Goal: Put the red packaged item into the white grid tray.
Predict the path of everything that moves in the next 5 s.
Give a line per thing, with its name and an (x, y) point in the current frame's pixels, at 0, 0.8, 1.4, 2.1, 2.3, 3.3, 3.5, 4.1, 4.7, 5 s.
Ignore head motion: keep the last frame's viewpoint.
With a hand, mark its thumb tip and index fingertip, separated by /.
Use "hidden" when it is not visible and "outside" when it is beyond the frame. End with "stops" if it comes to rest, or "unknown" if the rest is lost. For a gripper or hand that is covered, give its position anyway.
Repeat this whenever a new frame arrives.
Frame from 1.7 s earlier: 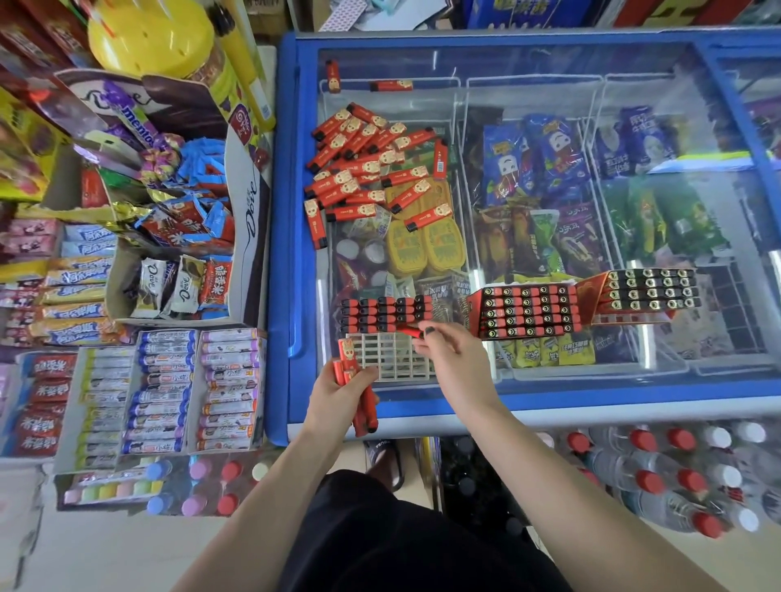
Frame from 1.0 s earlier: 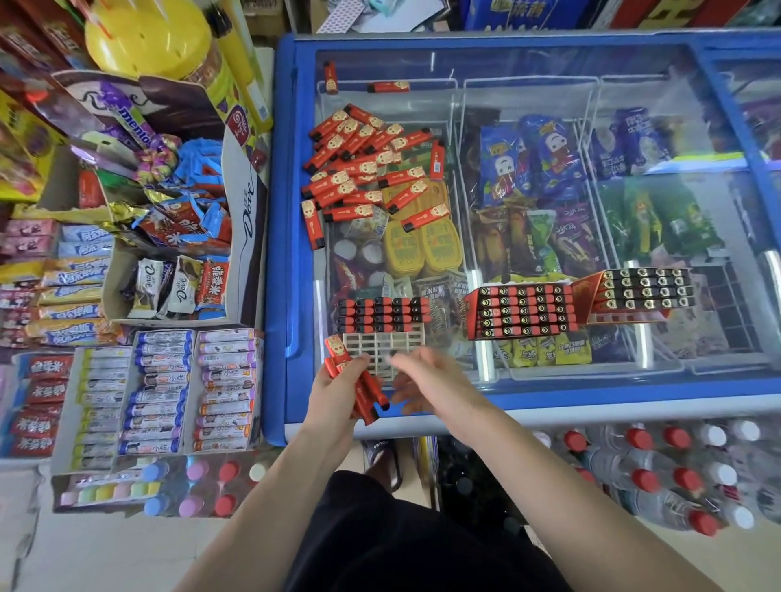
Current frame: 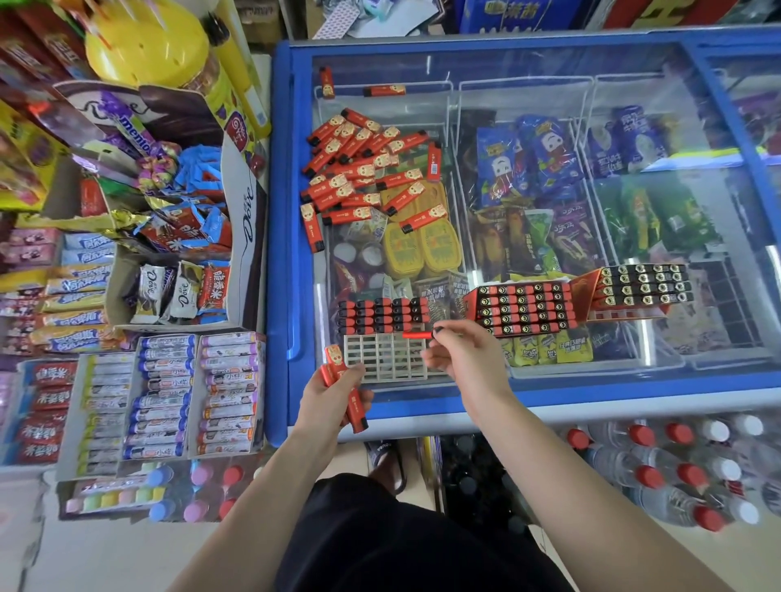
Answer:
bunch of red lighters: (345, 386) (350, 379) (333, 372) (316, 367) (326, 368) (329, 364) (330, 366) (346, 386) (357, 382) (360, 378)
red lighter: hidden hidden (362, 372) (352, 344) (349, 339) (350, 337) (350, 337) (350, 337) hidden hidden
red lighter: hidden hidden hidden hidden hidden (339, 359) (350, 354) (379, 340) (367, 333) (365, 338)
left hand: (361, 366)/(358, 374) (355, 353)/(361, 363) (348, 345)/(357, 354) (335, 359)/(336, 380) (340, 367)/(339, 373) (343, 349)/(347, 355) (348, 344)/(358, 354) (346, 358)/(356, 367) (361, 367)/(363, 361) (368, 366)/(373, 366)
right hand: (438, 338)/(434, 332) (425, 320)/(429, 321) (378, 383)/(390, 385) (362, 357)/(364, 352) (365, 355)/(357, 346) (370, 356)/(364, 337) (354, 363)/(363, 361) (390, 348)/(390, 342) (378, 333)/(380, 336) (386, 353)/(390, 356)

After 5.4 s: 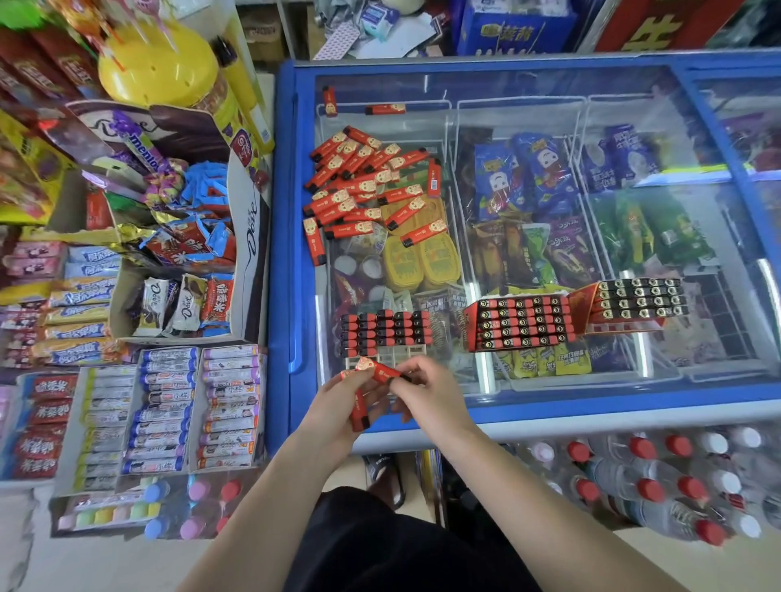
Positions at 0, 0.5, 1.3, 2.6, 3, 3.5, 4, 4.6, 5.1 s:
red lighter: (382, 371) (401, 360) (384, 351) hidden hidden hidden hidden hidden hidden
red lighter: hidden hidden hidden (396, 367) (411, 360) (401, 352) (409, 348) hidden hidden
red lighter: (315, 240) (315, 240) (315, 240) (315, 240) (315, 240) (315, 240) (315, 240) (312, 224) (317, 227)
left hand: (376, 374)/(383, 379) (364, 379)/(365, 377) (365, 379)/(369, 379) (389, 379)/(388, 379) (374, 349)/(380, 331) (379, 337)/(387, 311) (397, 344)/(388, 312) (345, 251)/(329, 231) (337, 250)/(327, 243)
right hand: (392, 380)/(393, 375) (416, 368)/(414, 353) (393, 361)/(392, 350) (409, 376)/(406, 376) (417, 363)/(415, 354) (406, 361)/(405, 359) (412, 358)/(423, 356) (417, 268)/(410, 223) (436, 268)/(418, 231)

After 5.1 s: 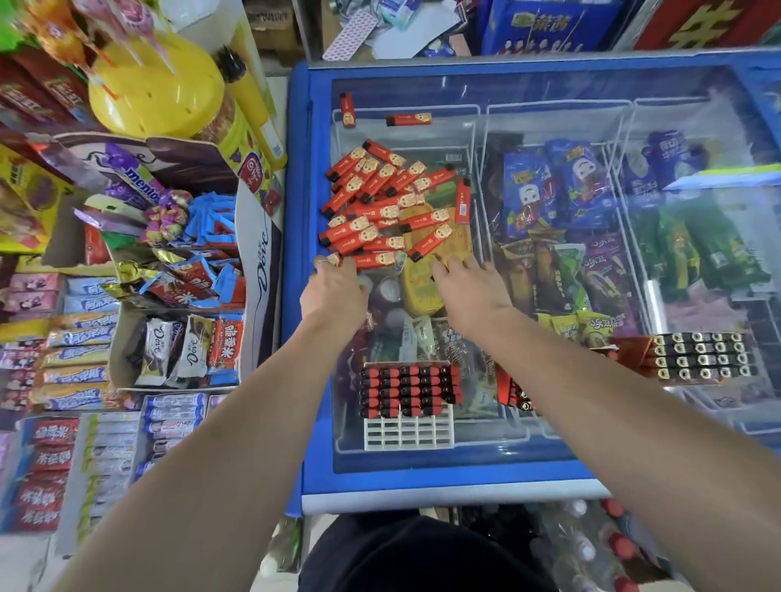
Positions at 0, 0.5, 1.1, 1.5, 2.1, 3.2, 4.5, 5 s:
bunch of red lighters: (372, 259) (373, 245) (390, 267) (395, 273) (374, 275) (364, 432) (345, 425) (337, 429)
bunch of red lighters: (430, 242) (420, 236) (425, 262) (425, 276) (439, 304) (483, 485) (464, 467) (421, 448)
red lighter: (333, 260) (342, 284) (354, 314) (352, 341) stops
left hand: (356, 285)/(344, 276) (357, 256)/(333, 216) (387, 285)/(372, 254) (373, 288)/(367, 266) (411, 279)/(404, 287) (391, 452)/(379, 445) (370, 437)/(360, 434) (366, 441)/(353, 440)
right hand: (464, 306)/(444, 264) (444, 253)/(434, 225) (435, 281)/(438, 259) (415, 298)/(426, 287) (424, 278)/(425, 282) (452, 447)/(442, 443) (453, 431)/(448, 455) (403, 447)/(393, 436)

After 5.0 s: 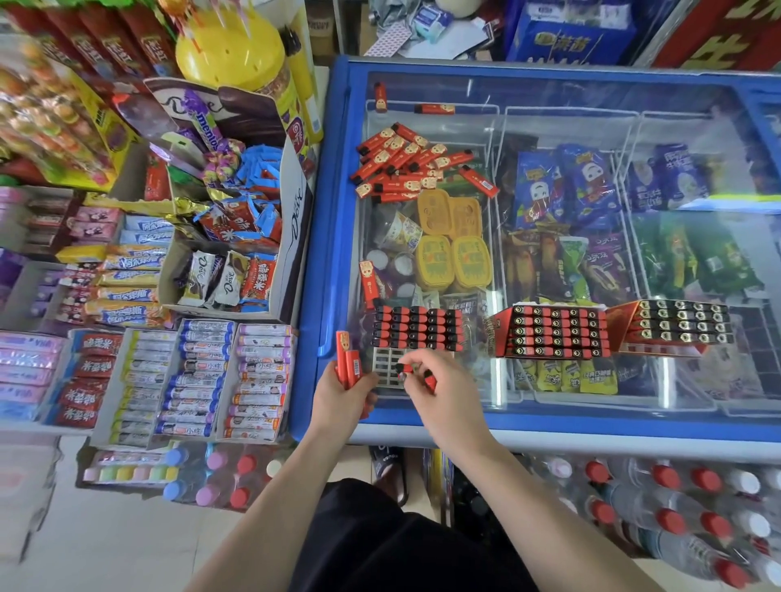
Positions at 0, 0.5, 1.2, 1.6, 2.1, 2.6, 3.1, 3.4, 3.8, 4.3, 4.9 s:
bunch of red lighters: (349, 361) (345, 357) (346, 338) (348, 340) (345, 339) (347, 340) (352, 340) (349, 338) (348, 339) (354, 338) (346, 340)
bunch of red lighters: (423, 377) (403, 374) (417, 373) (425, 368) (407, 357) (401, 350) hidden hidden hidden hidden hidden
red lighter: hidden hidden hidden hidden hidden hidden hidden hidden hidden (372, 363) (388, 373)
left hand: (373, 375)/(362, 373) (373, 361)/(368, 361) (370, 343)/(361, 346) (373, 346)/(362, 343) (372, 344)/(360, 341) (373, 345)/(361, 341) (377, 346)/(362, 348) (378, 343)/(365, 348) (370, 333)/(368, 343) (356, 319)/(377, 335) (354, 330)/(362, 343)
right hand: (408, 375)/(399, 364) (390, 367)/(384, 352) (396, 365)/(403, 360) (417, 365)/(407, 346) (414, 370)/(407, 357) (407, 362)/(399, 349) (404, 353)/(410, 357) (382, 372)/(386, 365) (365, 394)/(365, 344) (384, 376)/(370, 348) (421, 386)/(407, 373)

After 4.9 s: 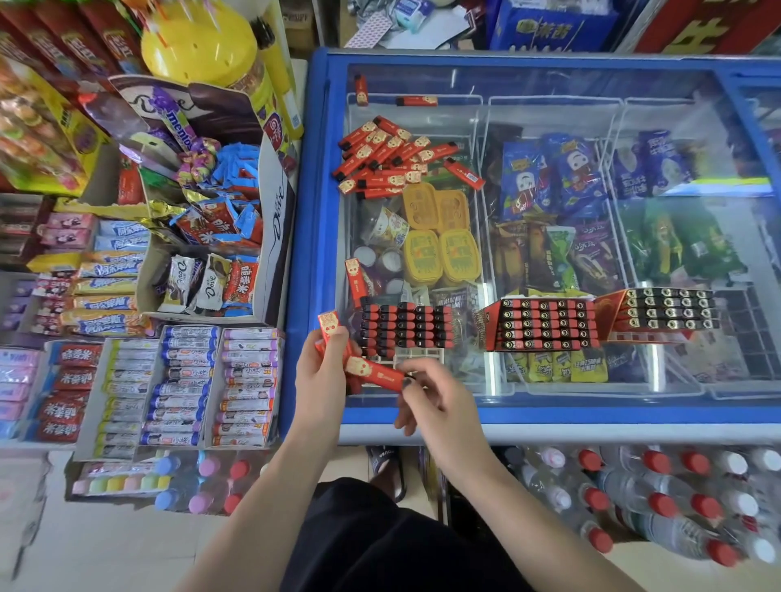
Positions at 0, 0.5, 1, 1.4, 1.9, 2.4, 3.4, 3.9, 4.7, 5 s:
bunch of red lighters: (333, 342) (346, 353) (349, 350) (349, 352) (362, 347) (367, 353) (367, 353) (360, 354) (360, 356) hidden
red lighter: (377, 373) (417, 356) (410, 346) (408, 345) (410, 348) hidden hidden hidden hidden hidden
red lighter: hidden hidden hidden hidden hidden (383, 353) (428, 352) hidden hidden hidden
red lighter: hidden hidden hidden hidden hidden hidden hidden (402, 355) (442, 365) (451, 354)
left hand: (341, 331)/(349, 344) (362, 348)/(354, 353) (369, 343)/(358, 348) (357, 336)/(356, 347) (374, 335)/(374, 340) (381, 333)/(383, 337) (374, 334)/(381, 335) (383, 334)/(384, 342) (378, 340)/(385, 343) (354, 350)/(377, 337)
right hand: (410, 385)/(395, 373) (429, 369)/(428, 361) (419, 361)/(419, 353) (413, 344)/(427, 350) (417, 347)/(420, 362) (409, 374)/(404, 365) (438, 364)/(433, 354) (434, 366)/(427, 345) (470, 366)/(463, 362) (470, 358)/(468, 364)

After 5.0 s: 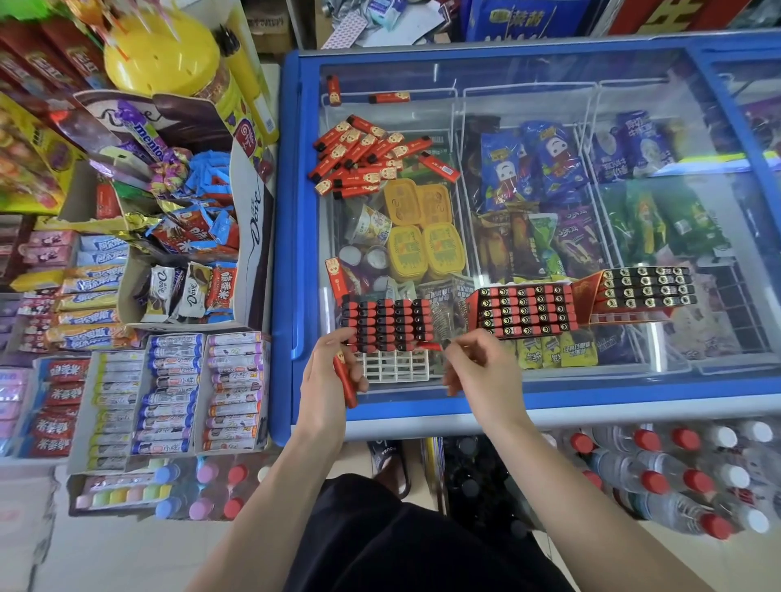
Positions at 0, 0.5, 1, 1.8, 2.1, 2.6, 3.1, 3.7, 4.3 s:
red lighter: (345, 380) (335, 381) (346, 372) (345, 359) (353, 355) (350, 351) hidden hidden hidden
red lighter: (439, 167) (439, 167) (439, 167) (439, 167) (439, 167) (439, 167) (439, 167) (426, 156) (409, 145)
left hand: (335, 347)/(357, 333) (320, 355)/(337, 339) (323, 368)/(329, 360) (353, 362)/(337, 347) (355, 360)/(352, 359) (345, 340)/(332, 339) (351, 278)/(326, 289) (340, 235)/(340, 211) (364, 202)/(349, 162)
right hand: (451, 349)/(449, 354) (427, 343)/(432, 342) (408, 364)/(413, 372) (364, 372)/(363, 370) (371, 372)/(366, 363) (386, 334)/(385, 324) (401, 249)/(408, 232) (433, 193)/(440, 149) (416, 149)/(416, 120)

